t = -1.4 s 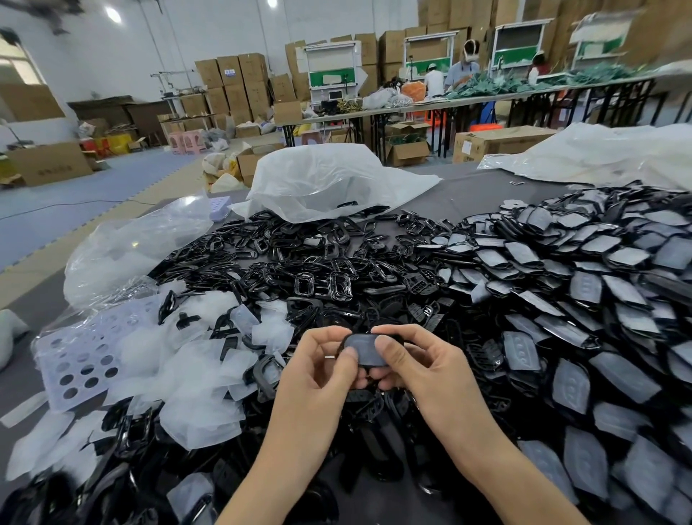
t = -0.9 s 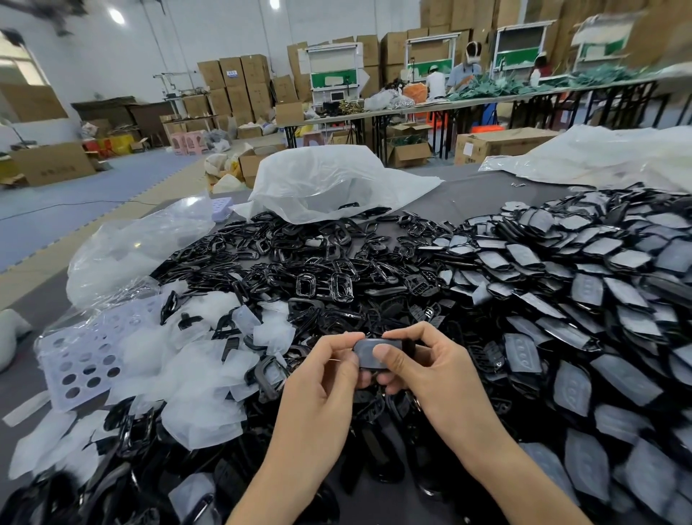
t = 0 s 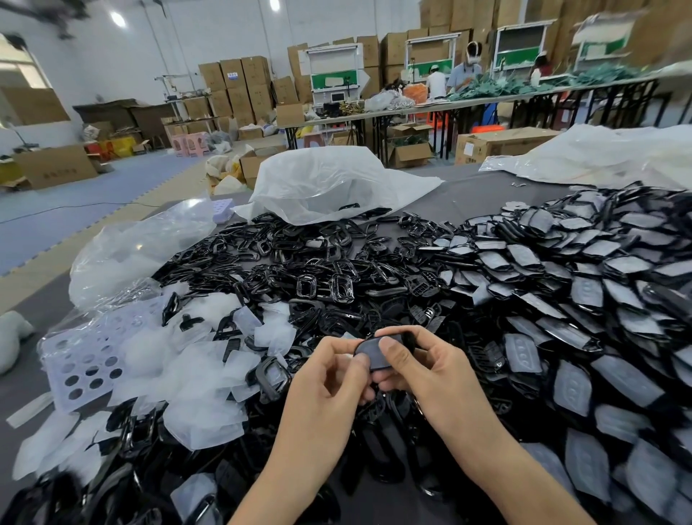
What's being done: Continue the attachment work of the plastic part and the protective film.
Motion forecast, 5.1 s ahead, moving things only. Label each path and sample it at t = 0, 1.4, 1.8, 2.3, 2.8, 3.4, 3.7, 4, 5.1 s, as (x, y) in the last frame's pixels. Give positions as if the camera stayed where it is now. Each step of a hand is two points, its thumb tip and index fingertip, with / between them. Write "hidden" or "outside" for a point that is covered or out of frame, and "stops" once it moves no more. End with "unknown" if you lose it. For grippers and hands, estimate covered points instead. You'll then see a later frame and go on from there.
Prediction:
black plastic shell with film: (383, 351) (414, 356) (382, 370) (371, 357) hidden hidden hidden hidden hidden
black plastic key shell: hidden hidden hidden hidden hidden hidden (379, 369) (394, 346) (394, 334)
glossy black plastic frame: hidden hidden hidden hidden hidden (329, 360) (316, 355) (308, 351) hidden
left hand: (364, 357)/(373, 359) (408, 410)/(439, 384) (363, 355)/(378, 351) (341, 347)/(357, 342) (403, 490)/(401, 397) (341, 376)/(332, 344) (328, 358)/(324, 357) (323, 349)/(328, 336) (320, 335)/(329, 329)
right hand: (384, 340)/(372, 334) (402, 342)/(426, 352) (371, 348)/(372, 362) (372, 357)/(354, 343) (451, 290)/(465, 251) (368, 373)/(371, 337) (364, 371)/(376, 350) (379, 346)/(397, 355) (409, 323)/(396, 310)

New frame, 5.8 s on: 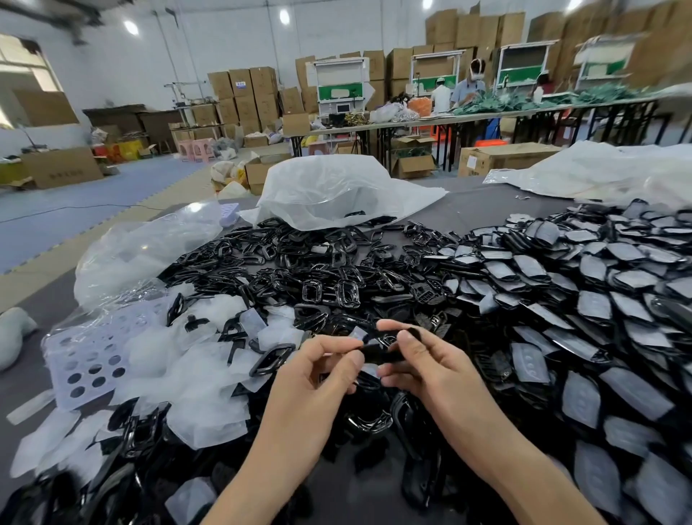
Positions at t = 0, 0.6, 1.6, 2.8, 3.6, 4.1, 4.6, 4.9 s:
black plastic key shell: (391, 349) (366, 377) (433, 327) (379, 359) (379, 357) (386, 367) (403, 375) (419, 363)
small black button insert: (368, 353) (361, 377) hidden hidden hidden hidden hidden hidden
translucent protective film: hidden hidden (371, 343) (370, 356) (374, 357) (380, 367) (402, 376) (418, 363)
left hand: (362, 356)/(366, 349) (364, 381)/(365, 343) (374, 331)/(371, 332) (356, 352)/(353, 354) (358, 358)/(368, 347) (367, 367)/(378, 365) (381, 369)/(398, 344) (407, 409)/(436, 384)
right hand: (401, 334)/(375, 325) (380, 357)/(351, 346) (438, 324)/(436, 316) (377, 355)/(369, 338) (386, 349)/(374, 340) (382, 360)/(377, 355) (389, 353)/(406, 366) (408, 344)/(432, 358)

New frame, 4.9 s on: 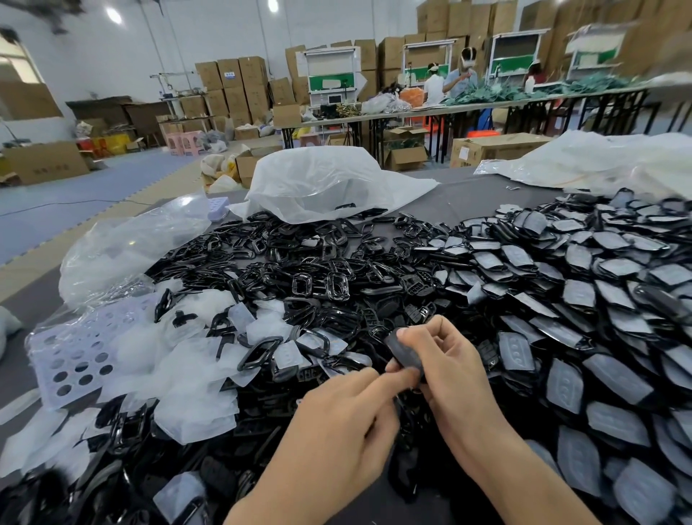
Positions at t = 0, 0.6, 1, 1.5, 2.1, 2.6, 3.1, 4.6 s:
black plastic key shell: (405, 353) (391, 364) (376, 362) (379, 341) hidden hidden hidden hidden
translucent protective film: (404, 353) (389, 364) (376, 364) (376, 341) hidden hidden hidden hidden
black plastic key shell: hidden hidden hidden hidden (400, 327) (417, 334) (428, 316) (415, 328)
left hand: (393, 398)/(422, 373) (339, 356)/(354, 340) (361, 350)/(371, 347) (354, 350)/(360, 338) (329, 353)/(324, 319) (334, 345)/(328, 328) (309, 371)/(339, 359) (366, 338)/(370, 303)
right hand: (395, 334)/(418, 348) (380, 343)/(398, 351) (369, 341)/(370, 350) (389, 331)/(372, 324) (387, 330)/(389, 295) (397, 327)/(394, 327) (416, 310)/(418, 305) (400, 326)/(408, 303)

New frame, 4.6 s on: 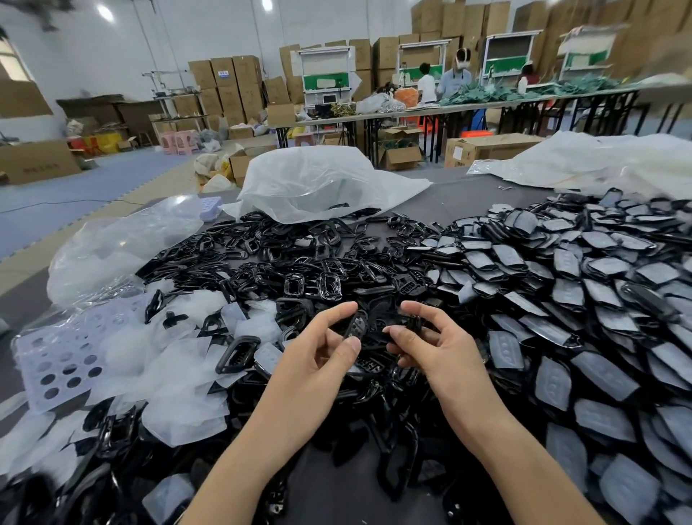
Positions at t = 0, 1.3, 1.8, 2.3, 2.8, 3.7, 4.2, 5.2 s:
black plastic key shell: (405, 328) (353, 344) (383, 330) (397, 326) (384, 326) (373, 332) (357, 342) (386, 352)
small black button insert: (356, 325) (351, 344) hidden hidden hidden hidden hidden hidden
translucent protective film: hidden hidden hidden (348, 372) (348, 347) (370, 351) (354, 343) (379, 353)
left hand: (356, 338)/(360, 303) (344, 341)/(347, 320) (345, 352)/(350, 339) (349, 360)/(346, 362) (342, 338)/(350, 322) (358, 347)/(368, 334) (342, 340)/(331, 329) (363, 357)/(373, 338)
right hand: (391, 326)/(398, 303) (372, 333)/(351, 321) (390, 332)/(388, 321) (403, 324)/(403, 317) (390, 330)/(391, 320) (375, 339)/(374, 328) (366, 337)/(357, 328) (367, 346)/(374, 341)

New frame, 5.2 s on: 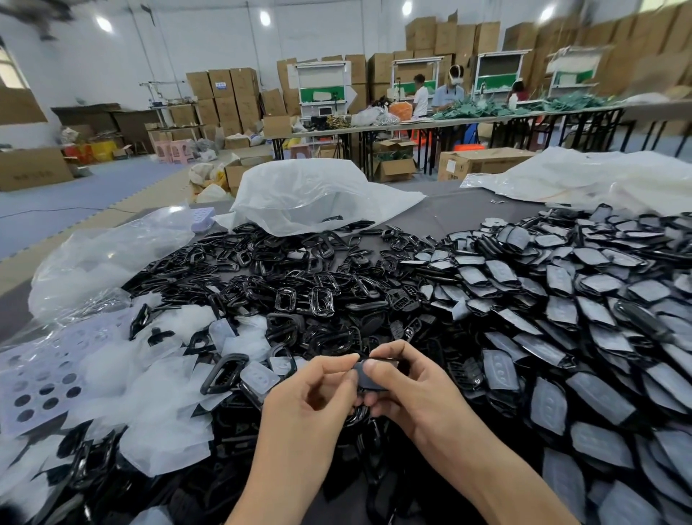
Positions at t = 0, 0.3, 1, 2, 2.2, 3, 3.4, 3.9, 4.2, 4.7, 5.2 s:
black plastic key shell: (377, 373) (380, 377) (396, 370) (468, 278) hidden hidden hidden hidden hidden hidden hidden
translucent protective film: (371, 375) (375, 378) (395, 371) (466, 276) hidden hidden hidden hidden hidden hidden hidden
glossy black plastic frame: hidden hidden hidden hidden hidden (319, 373) (336, 375) (298, 360) hidden hidden hidden
black plastic key shell: hidden hidden hidden hidden hidden hidden hidden (401, 321) (435, 330) (426, 339) (401, 344)
left hand: (354, 378)/(364, 360) (355, 374)/(377, 357) (374, 400)/(404, 378) (339, 367)/(331, 322) (351, 385)/(337, 331) (328, 391)/(319, 380) (342, 400)/(336, 360) (295, 381)/(294, 342) (319, 351)/(326, 322) (369, 341)/(365, 326) (354, 351)/(352, 345)
right hand: (358, 366)/(365, 361) (361, 369)/(364, 363) (379, 355)/(405, 365) (466, 284)/(474, 272) (518, 262)/(577, 253) (372, 369)/(365, 350) (342, 382)/(340, 358) (411, 322)/(406, 328) (433, 317)/(411, 313) (404, 335)/(406, 328) (404, 338)/(401, 325)

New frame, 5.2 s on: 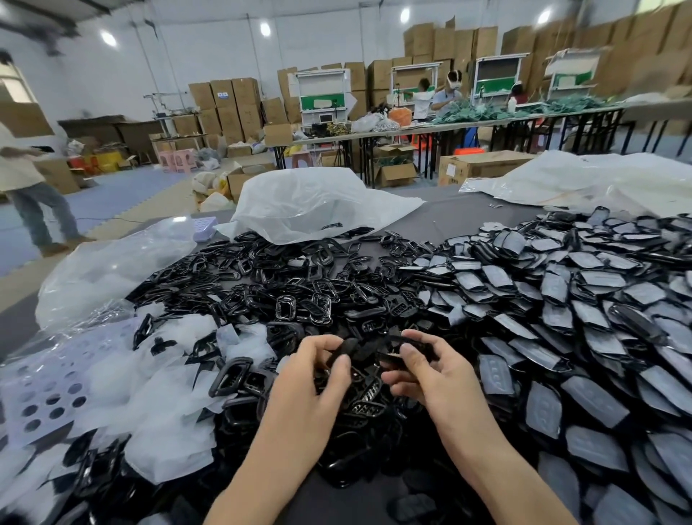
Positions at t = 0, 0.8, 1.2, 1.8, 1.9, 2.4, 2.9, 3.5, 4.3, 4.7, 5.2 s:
black plastic key shell: (398, 351) (360, 362) (348, 378) (354, 377) (370, 366) (381, 353) (376, 342) (377, 340) (384, 345) (371, 352) (343, 368)
small black button insert: (344, 350) (348, 364) (345, 379) hidden hidden hidden hidden hidden hidden hidden hidden
translucent protective film: hidden hidden hidden hidden hidden (313, 378) (328, 366) (360, 379) (331, 391) (359, 387) (332, 371)
left hand: (351, 358)/(349, 352) (336, 369)/(338, 368) (338, 375)/(341, 355) (337, 373)/(338, 355) (312, 356)/(315, 338) (309, 365)/(309, 364) (328, 357)/(342, 364) (350, 384)/(358, 378) (337, 377)/(355, 364) (344, 376)/(347, 372) (326, 365)/(328, 349)
right hand: (401, 344)/(398, 332) (373, 354)/(358, 334) (361, 362)/(340, 349) (349, 381)/(350, 369) (360, 369)/(363, 360) (376, 353)/(379, 349) (379, 349)/(381, 341) (381, 349)/(382, 339) (386, 350)/(387, 338) (377, 356)/(377, 345) (351, 370)/(346, 358)

